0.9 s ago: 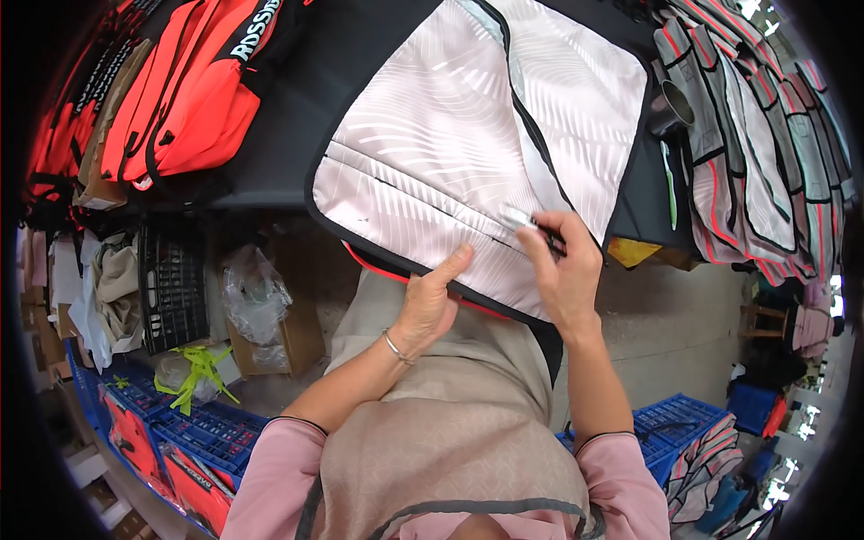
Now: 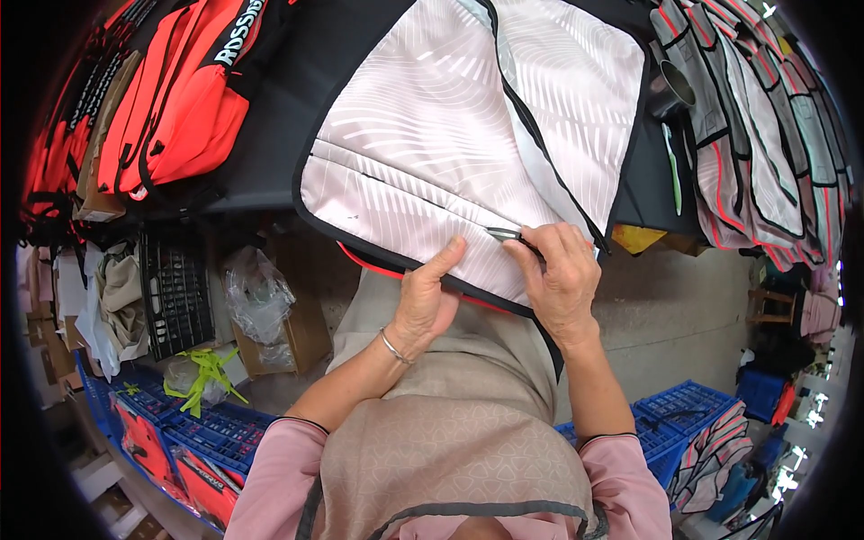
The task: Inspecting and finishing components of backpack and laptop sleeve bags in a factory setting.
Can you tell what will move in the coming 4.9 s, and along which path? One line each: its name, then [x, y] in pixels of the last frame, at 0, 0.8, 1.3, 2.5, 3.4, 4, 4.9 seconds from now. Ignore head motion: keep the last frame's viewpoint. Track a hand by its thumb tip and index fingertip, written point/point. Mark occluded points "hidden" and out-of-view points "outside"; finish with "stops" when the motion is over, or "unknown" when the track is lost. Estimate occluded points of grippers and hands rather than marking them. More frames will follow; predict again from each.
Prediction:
thread snips with orange cord: [514, 236] [518, 207] [563, 260] [562, 251] [618, 226] [618, 237] [628, 99]
left hand: [459, 240]/[461, 221] [503, 265]/[497, 249] [499, 255]/[508, 247] [494, 256]/[504, 249] [368, 185]/[351, 137] [349, 146]/[313, 120] [296, 264]/[297, 250]
right hand: [509, 245]/[529, 239] [496, 216]/[514, 197] [552, 274]/[570, 258] [541, 250]/[563, 235] [596, 213]/[586, 230] [594, 227]/[588, 244] [648, 127]/[663, 117]

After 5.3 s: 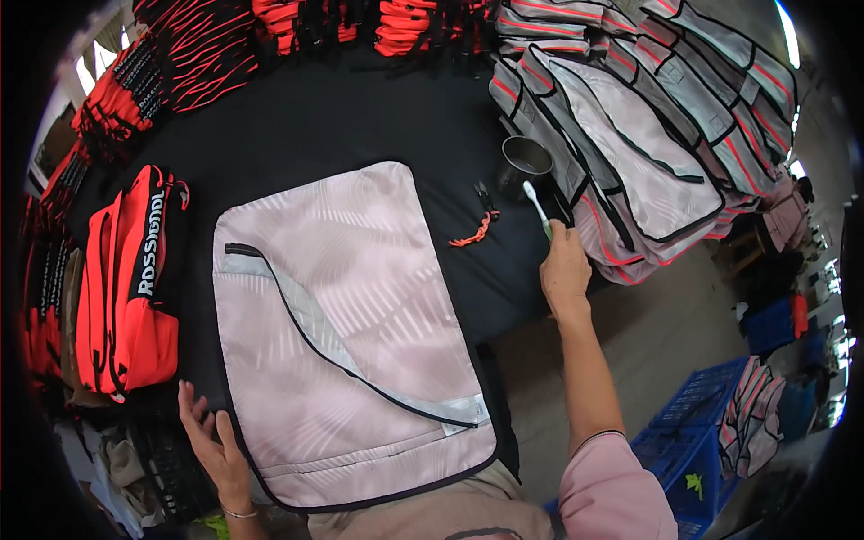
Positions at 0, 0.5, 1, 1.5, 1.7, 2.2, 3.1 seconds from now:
pink patterned bag panel with black trim: [348, 337] [348, 332] [346, 337] [334, 341] [333, 342] [327, 338] [342, 340]
green and white toothbrush: [540, 213] [538, 192] [536, 171] [406, 186] [281, 238] [256, 280] [309, 300]
left hand: [221, 415]/[188, 385] [282, 316]/[296, 299] [269, 278]/[257, 274] [234, 288]/[197, 261] [232, 284]/[200, 274] [244, 311]/[242, 299] [247, 315]/[243, 297]
right hand: [556, 246]/[558, 229] [545, 151]/[543, 149] [556, 163]/[557, 167] [465, 197]/[458, 181] [337, 242]/[329, 226] [299, 275]/[294, 268] [361, 299]/[358, 292]

